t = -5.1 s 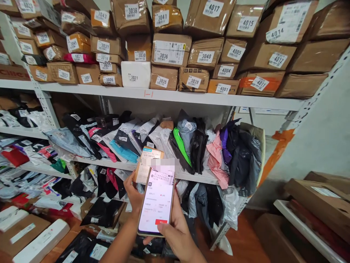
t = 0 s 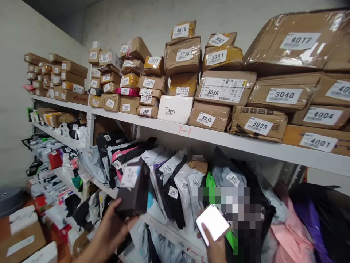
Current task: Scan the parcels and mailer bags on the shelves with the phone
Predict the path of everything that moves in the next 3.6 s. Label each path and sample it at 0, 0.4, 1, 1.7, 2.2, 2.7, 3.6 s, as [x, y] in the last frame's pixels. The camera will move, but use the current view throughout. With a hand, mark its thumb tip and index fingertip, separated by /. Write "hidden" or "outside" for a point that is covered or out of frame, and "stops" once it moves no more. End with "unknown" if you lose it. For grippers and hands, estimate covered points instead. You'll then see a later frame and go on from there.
smartphone: [213, 224] outside outside hidden hidden hidden hidden
dark box with shipping label: [133, 188] outside outside outside outside outside outside
left hand: [125, 200]/[130, 197] outside outside outside unknown
right hand: [201, 220]/[203, 214] outside outside unknown

